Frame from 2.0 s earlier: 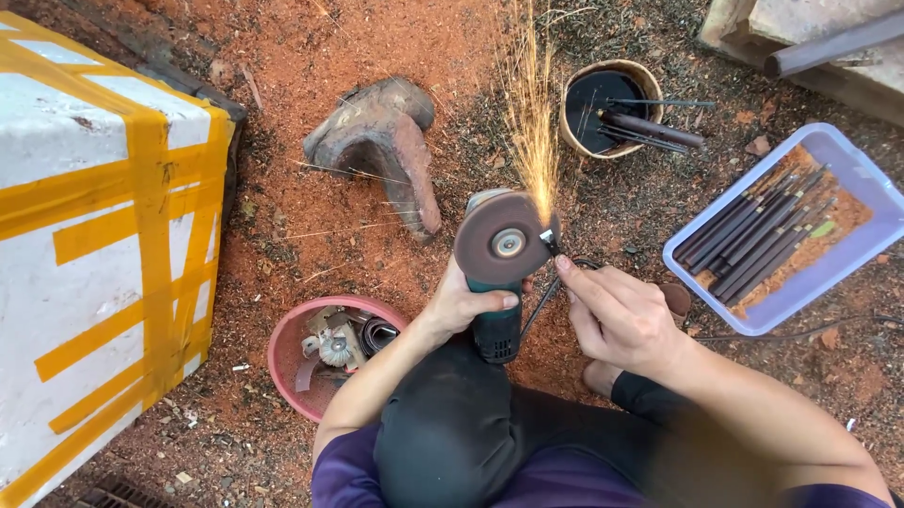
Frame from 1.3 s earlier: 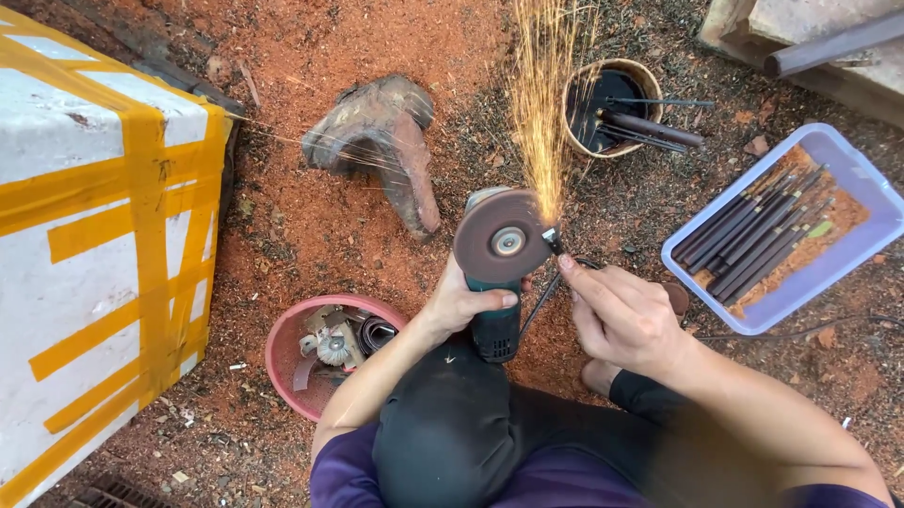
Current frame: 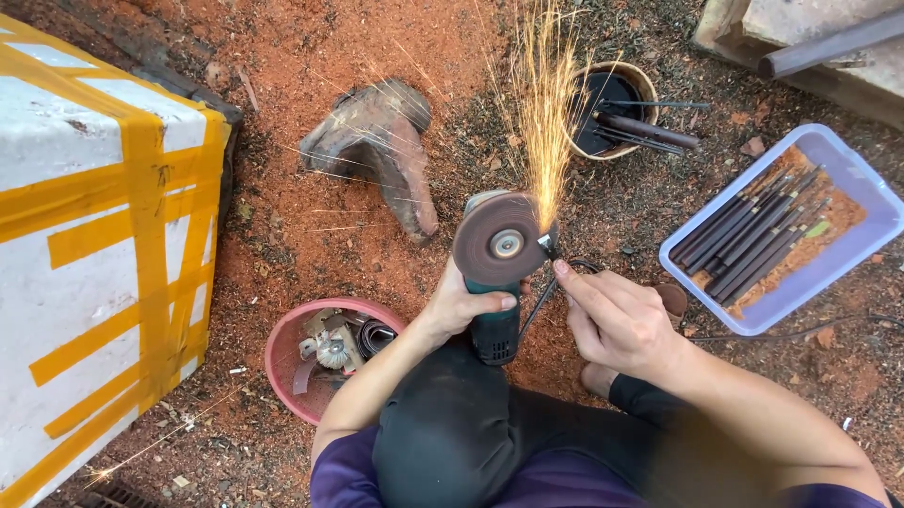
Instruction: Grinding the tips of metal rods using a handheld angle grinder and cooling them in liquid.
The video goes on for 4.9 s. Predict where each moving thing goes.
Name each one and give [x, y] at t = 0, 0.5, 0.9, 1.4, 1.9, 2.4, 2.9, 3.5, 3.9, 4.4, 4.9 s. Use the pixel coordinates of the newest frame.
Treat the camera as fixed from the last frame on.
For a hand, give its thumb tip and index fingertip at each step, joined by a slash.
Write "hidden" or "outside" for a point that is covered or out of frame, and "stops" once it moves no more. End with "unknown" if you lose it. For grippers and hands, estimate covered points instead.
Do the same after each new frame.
teal angle grinder: [499, 271] [497, 271] [434, 257] [433, 251] [427, 265] [438, 266] [444, 262] [465, 266] [468, 266] stops
dark metal rod with flat chisel tip: [554, 255] [557, 255] [627, 120] [610, 108] [615, 217] [615, 261] [604, 246] [509, 241] [514, 237] [514, 240] [520, 242]
left hand: [518, 308]/[521, 274] [520, 306]/[523, 272] [466, 279]/[468, 236] [462, 277]/[466, 234] [459, 290]/[462, 239] [468, 293]/[474, 241] [474, 287]/[476, 241] [489, 296]/[491, 262] [493, 293]/[494, 261] stops
right hand: [578, 289]/[554, 272] [584, 289]/[557, 269] [648, 127]/[647, 116] [626, 108]/[627, 105] [622, 230]/[602, 222] [618, 271]/[603, 265] [610, 267]/[617, 239] [532, 271]/[507, 260] [535, 272]/[512, 256] [543, 277]/[514, 258] [550, 279]/[518, 257]

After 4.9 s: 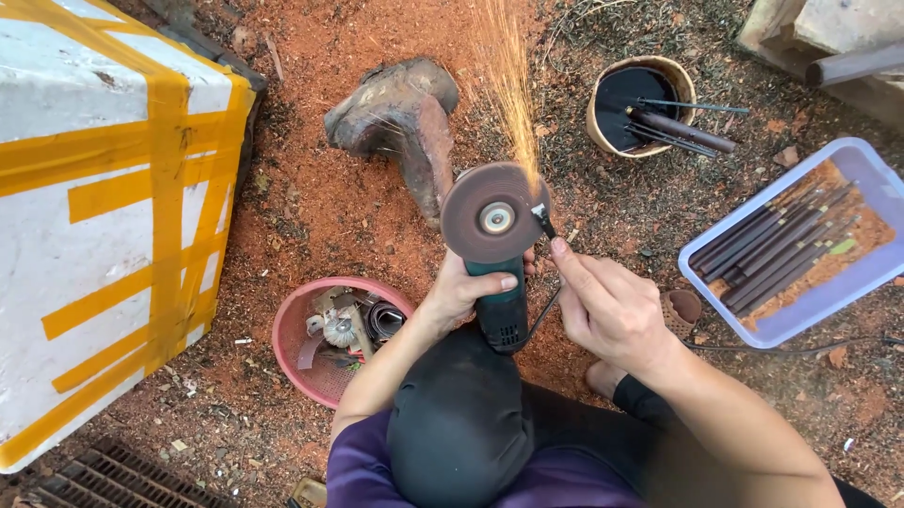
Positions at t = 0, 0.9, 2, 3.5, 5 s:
dark metal rod with flat chisel tip: [551, 233] [551, 239] [557, 234] [553, 246] [658, 252]
right hand: [578, 273]/[548, 248] [574, 277]/[549, 260] [576, 272]/[556, 254] [574, 285]/[551, 260] [669, 264]/[647, 257]

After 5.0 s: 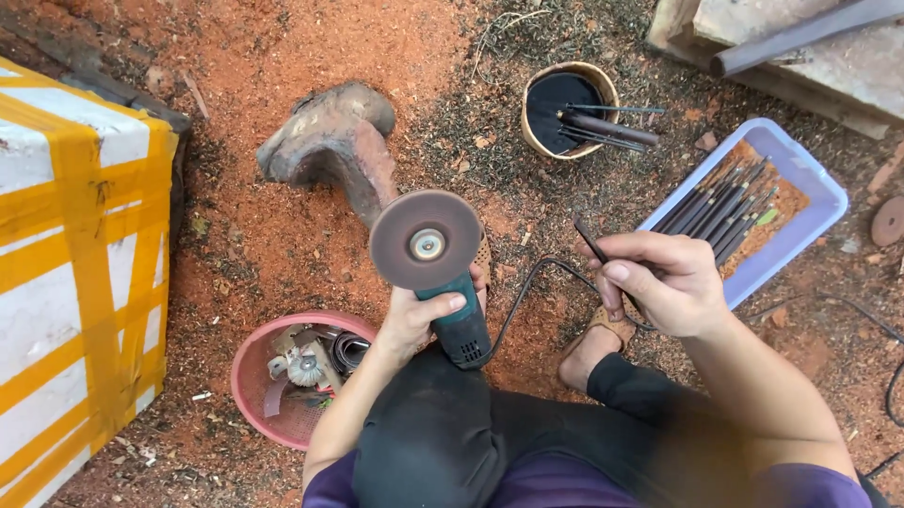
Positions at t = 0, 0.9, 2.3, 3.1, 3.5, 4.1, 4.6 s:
dark metal rod with flat chisel tip: [600, 255] [587, 261] [531, 237] [494, 241] [494, 246] [500, 242] [503, 240]
right hand: [612, 265]/[591, 262] [598, 276]/[581, 266] [542, 268]/[533, 255] [527, 277]/[494, 260] [526, 281]/[494, 259] [532, 284]/[500, 261] [537, 283]/[503, 255]

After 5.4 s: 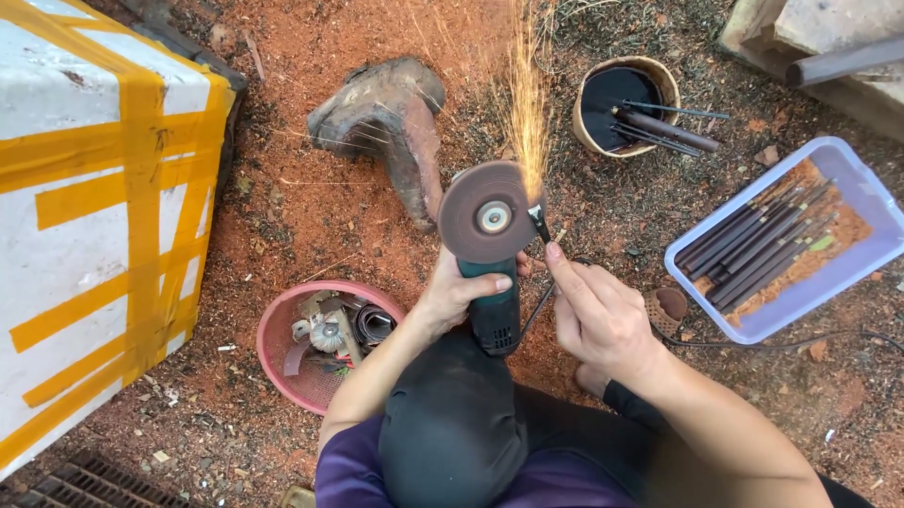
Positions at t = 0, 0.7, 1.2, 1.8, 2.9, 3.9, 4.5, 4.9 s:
dark metal rod with flat chisel tip: [545, 236] [545, 239] [552, 234] [554, 233] [645, 128] [671, 232] [675, 257] [673, 258]
right hand: [568, 282]/[543, 253] [569, 284]/[544, 253] [582, 277]/[553, 252] [591, 273]/[556, 248] [661, 166]/[651, 137] [678, 241]/[660, 227] [686, 262]/[657, 257] [686, 270]/[653, 266]

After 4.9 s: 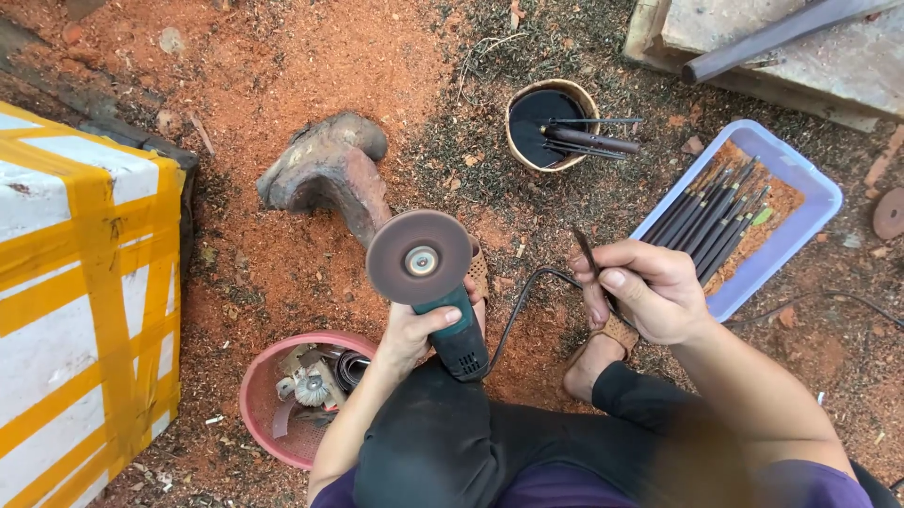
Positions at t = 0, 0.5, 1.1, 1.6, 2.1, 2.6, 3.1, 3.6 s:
dark metal rod with flat chisel tip: [593, 264] [600, 270] [525, 256] [502, 267] [499, 270] [522, 256] [548, 130] [554, 131]
left hand: [460, 313]/[464, 280] [460, 315]/[462, 283] [472, 324]/[459, 277] [476, 321]/[463, 277] [474, 324]/[463, 283] [469, 316]/[463, 284] [445, 303]/[445, 268] [443, 306]/[442, 269]
right hand: [606, 273]/[578, 274] [614, 276]/[583, 279] [564, 288]/[535, 273] [543, 309]/[507, 288] [540, 311]/[504, 290] [560, 262]/[534, 241] [559, 130]/[552, 117] [579, 147]/[585, 155]

